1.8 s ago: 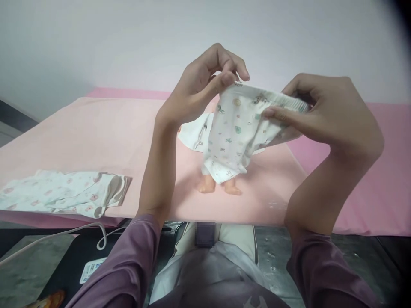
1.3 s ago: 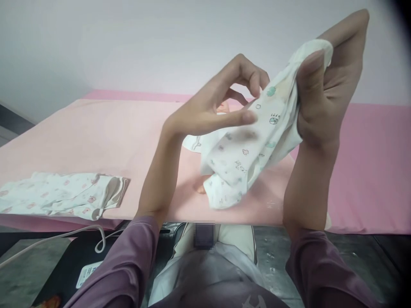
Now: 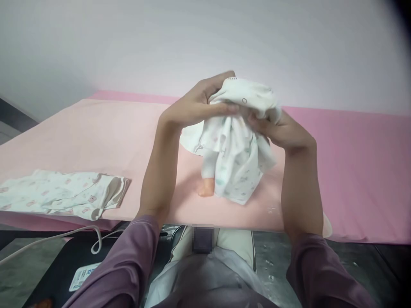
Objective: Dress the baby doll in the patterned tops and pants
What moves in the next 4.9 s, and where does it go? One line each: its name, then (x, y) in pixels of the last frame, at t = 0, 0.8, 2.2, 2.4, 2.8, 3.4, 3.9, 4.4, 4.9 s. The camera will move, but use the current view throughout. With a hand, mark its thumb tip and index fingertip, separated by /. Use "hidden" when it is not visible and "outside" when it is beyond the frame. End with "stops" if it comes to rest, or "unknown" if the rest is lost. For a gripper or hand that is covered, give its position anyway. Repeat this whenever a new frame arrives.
white patterned baby pants: (241, 133) (245, 121) (221, 185) (224, 185) (225, 183) (222, 183) (228, 183) (234, 182) (234, 183)
left hand: (241, 113)/(231, 104) (237, 119)/(233, 105) (200, 174)/(199, 174) (205, 175)/(206, 164) (235, 166)/(233, 166) (229, 169)/(232, 168) (230, 175)/(232, 169) (230, 177)/(233, 174) (227, 183)/(231, 177)
right hand: (244, 135)/(238, 129) (252, 113)/(241, 115) (221, 177)/(217, 172) (232, 176)/(232, 173) (238, 173)/(233, 176) (237, 171)/(225, 170) (238, 174)/(227, 172) (243, 187)/(234, 184) (243, 194)/(228, 188)

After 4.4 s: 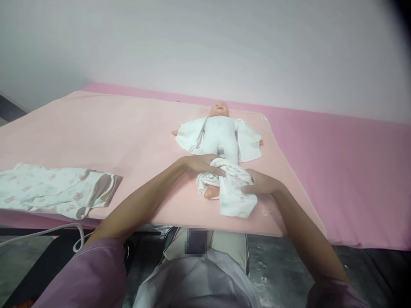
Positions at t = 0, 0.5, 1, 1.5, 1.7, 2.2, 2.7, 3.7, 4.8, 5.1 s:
white patterned baby pants: (229, 183) (230, 184) (229, 176) (239, 191) (240, 193) (230, 181) (226, 178) (225, 179) (219, 166) (217, 155)
left hand: (226, 178)/(229, 175) (222, 184)/(227, 178) (231, 175)/(231, 176) (234, 191)/(232, 182) (232, 193)/(237, 180) (226, 183)/(227, 173) (223, 175)/(215, 172) (219, 163)/(214, 164) (203, 141)/(201, 150) (206, 130)/(199, 138)
right hand: (238, 189)/(230, 185) (238, 196)/(224, 189) (242, 178)/(229, 175) (244, 198)/(245, 196) (249, 198)/(250, 192) (239, 188)/(238, 181) (234, 159)/(235, 161) (225, 153)/(234, 160) (233, 145)/(233, 151) (231, 130)/(233, 137)

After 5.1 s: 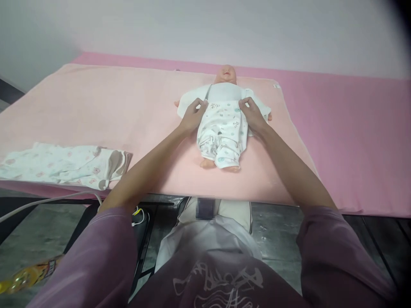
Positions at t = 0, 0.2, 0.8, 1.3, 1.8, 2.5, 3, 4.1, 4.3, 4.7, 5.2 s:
white patterned baby pants: (222, 130) (222, 138) (219, 132) (220, 122) (221, 118) stops
left hand: (211, 101)/(203, 112) (220, 106)/(209, 109) (215, 89)/(208, 101) (217, 81)/(209, 88) unknown
right hand: (239, 100)/(240, 109) (227, 106)/(237, 111) (233, 93)/(241, 103) (235, 87)/(239, 95) (221, 225)/(221, 218) (208, 207)/(216, 201) (207, 204)/(217, 200) (211, 203)/(217, 202) (209, 202)/(217, 202) (213, 208)/(217, 202) (212, 208)/(217, 200)

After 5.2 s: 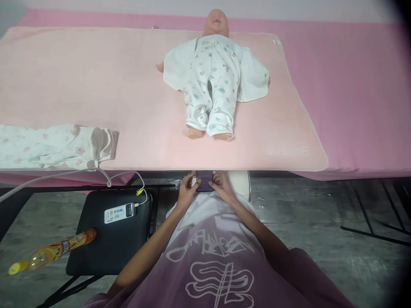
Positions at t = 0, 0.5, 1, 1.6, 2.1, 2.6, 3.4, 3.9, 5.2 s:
left hand: (199, 179)/(197, 174) (203, 182)/(197, 174) (202, 182)/(197, 174) (196, 175)/(196, 174) (199, 178)/(197, 174) (196, 176)/(196, 175) (197, 176)/(196, 174) (198, 176)/(197, 174) (194, 35)/(192, 31)
right hand: (210, 182)/(215, 174) (213, 180)/(215, 178) (209, 182)/(215, 177) (212, 178)/(215, 177) (210, 179)/(215, 178) (209, 178)/(215, 177) (211, 180)/(215, 178) (213, 179)/(215, 178) (241, 32)/(244, 36)

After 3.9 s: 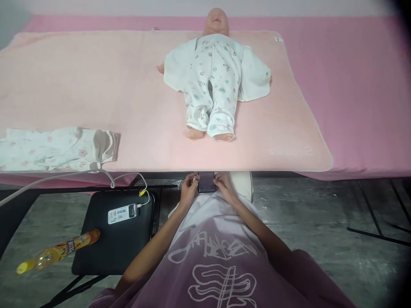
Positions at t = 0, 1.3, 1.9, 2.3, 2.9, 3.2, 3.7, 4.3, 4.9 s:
left hand: (199, 177)/(198, 175) (193, 35)/(191, 31) (197, 45)/(192, 62) unknown
right hand: (214, 180)/(217, 178) (241, 30)/(244, 34) unknown

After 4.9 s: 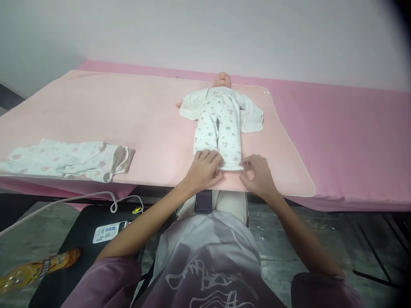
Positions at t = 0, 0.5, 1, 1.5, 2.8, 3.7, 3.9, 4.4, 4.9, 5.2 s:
left hand: (219, 170)/(221, 168) (190, 110)/(181, 111) (222, 95)/(219, 94) (198, 117)/(197, 112) (218, 93)/(215, 95) (223, 99)/(211, 102) (222, 99)/(208, 100) (226, 99)/(211, 102) (225, 101)/(219, 106) (226, 99)/(217, 105)
right hand: (244, 172)/(242, 167) (258, 124)/(264, 125) (230, 90)/(230, 86) (238, 123)/(239, 121) (225, 97)/(226, 97) (227, 101)/(228, 103) (228, 100)/(225, 101) (224, 101)/(223, 100) (223, 102)/(225, 103) (225, 98)/(226, 103)

